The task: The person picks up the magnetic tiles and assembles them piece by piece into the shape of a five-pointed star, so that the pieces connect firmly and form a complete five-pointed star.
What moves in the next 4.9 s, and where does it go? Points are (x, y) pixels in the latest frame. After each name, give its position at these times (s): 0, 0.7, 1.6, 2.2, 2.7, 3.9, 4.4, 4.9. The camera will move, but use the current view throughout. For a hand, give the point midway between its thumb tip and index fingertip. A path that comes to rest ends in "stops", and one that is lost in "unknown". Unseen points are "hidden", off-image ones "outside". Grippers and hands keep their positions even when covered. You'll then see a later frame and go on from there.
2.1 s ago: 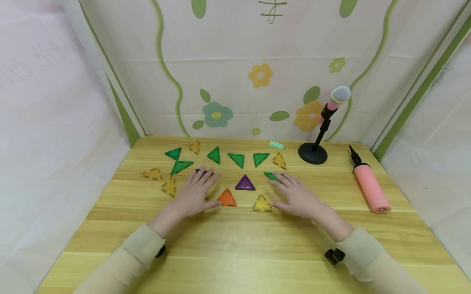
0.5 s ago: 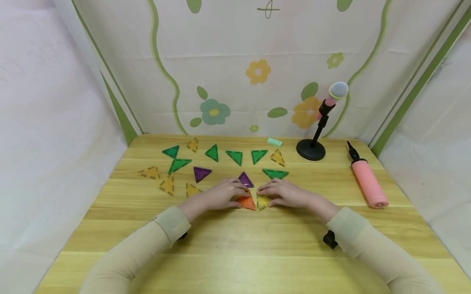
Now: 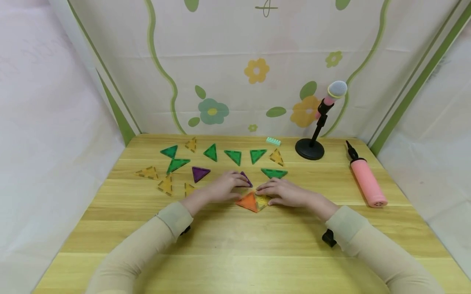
orange triangular magnetic tile: (249, 203) (252, 204) (251, 204) (251, 204) (251, 204) (259, 206) stops
purple triangular magnetic tile: (246, 180) (242, 182) (237, 193) (240, 197) (239, 198) (246, 210) stops
purple triangular magnetic tile: (199, 173) (199, 173) (199, 173) (199, 173) (199, 173) (200, 173) (206, 172) (217, 174)
left hand: (247, 193) (239, 184) (236, 195) (242, 201) (231, 190) (197, 174) (204, 172) (217, 168)

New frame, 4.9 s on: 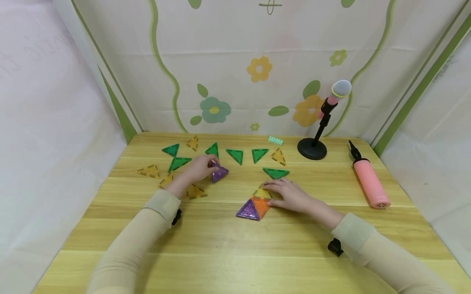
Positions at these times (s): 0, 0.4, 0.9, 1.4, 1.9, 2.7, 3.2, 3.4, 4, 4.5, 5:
purple triangular magnetic tile: (219, 173) (237, 177) (250, 183) stops
teal triangular magnetic tile: (172, 149) (172, 149) (172, 149) (172, 149) (172, 149) (172, 149) (172, 149) (172, 149) (170, 147) (180, 144) (200, 157)
left hand: (218, 167) (236, 171) (248, 177) (250, 182) (238, 165) (179, 144) (171, 148) (171, 149) (167, 143) (175, 137) (198, 150)

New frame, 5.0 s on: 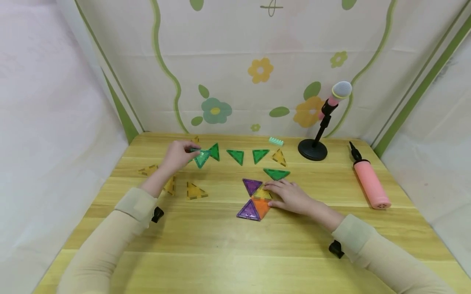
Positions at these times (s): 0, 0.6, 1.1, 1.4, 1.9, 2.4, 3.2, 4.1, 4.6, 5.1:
teal triangular magnetic tile: (201, 157) (221, 180) (232, 198) (234, 201) (239, 205) stops
left hand: (199, 150) (219, 175) (232, 192) (235, 195) (237, 199) (242, 166) (257, 161) (252, 166) stops
right hand: (265, 197) (265, 197) (265, 197) (266, 197) (266, 197) (265, 198) (265, 197) (275, 170) (279, 161) (272, 163)

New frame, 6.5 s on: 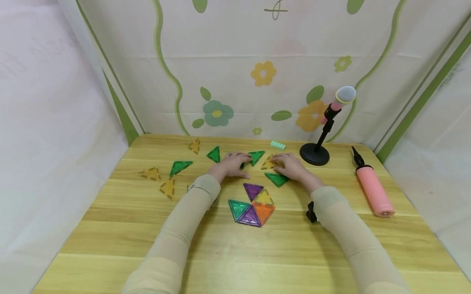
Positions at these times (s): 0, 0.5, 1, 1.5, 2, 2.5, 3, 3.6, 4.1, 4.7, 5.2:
green triangular magnetic tile: (277, 179) (277, 179) (277, 179) (277, 178) (270, 177) (261, 176) (258, 177) (249, 176) (243, 174) (241, 173) (240, 170)
left hand: (252, 168) (253, 168) (251, 166) (249, 171) (246, 172) (239, 168) stops
right hand: (273, 165) (268, 162) (274, 165) (278, 179) (270, 179) (261, 177) (263, 178) (256, 178) (250, 173) (248, 174) (246, 172)

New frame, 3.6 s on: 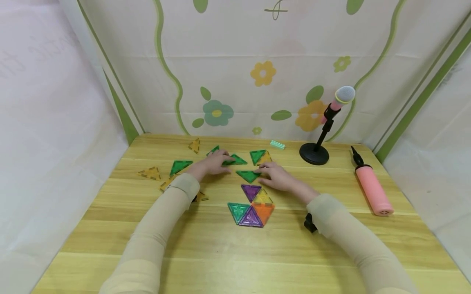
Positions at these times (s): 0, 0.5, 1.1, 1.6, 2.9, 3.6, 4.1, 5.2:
green triangular magnetic tile: (249, 176) (243, 173) (241, 172) (240, 170) (240, 170) (240, 170) hidden hidden
green triangular magnetic tile: (214, 151) (214, 151) (214, 151) (214, 151) (214, 151) (214, 151) (214, 151) (211, 162)
left hand: (233, 166) (235, 165) (235, 165) (236, 166) (199, 156) stops
right hand: (256, 177) (250, 173) (248, 174) (246, 172) (249, 173) (235, 168) (218, 168) (217, 174)

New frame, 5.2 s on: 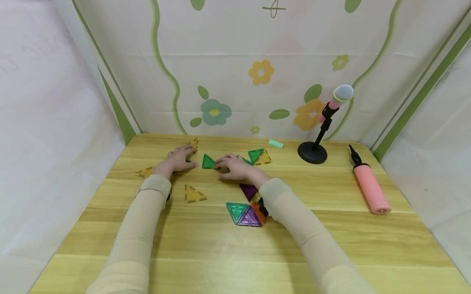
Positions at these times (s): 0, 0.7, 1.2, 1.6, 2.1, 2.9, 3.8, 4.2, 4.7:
green triangular magnetic tile: (209, 163) (209, 164) (210, 170) (210, 170) (209, 170) (216, 181) (220, 184) stops
amber triangular magnetic tile: (194, 145) (194, 145) (194, 145) (194, 145) (195, 146) (197, 149) (204, 158) (205, 161) (207, 166)
right hand: (215, 173) (208, 168) (210, 174) (207, 171) (206, 172) (215, 184) (223, 182) stops

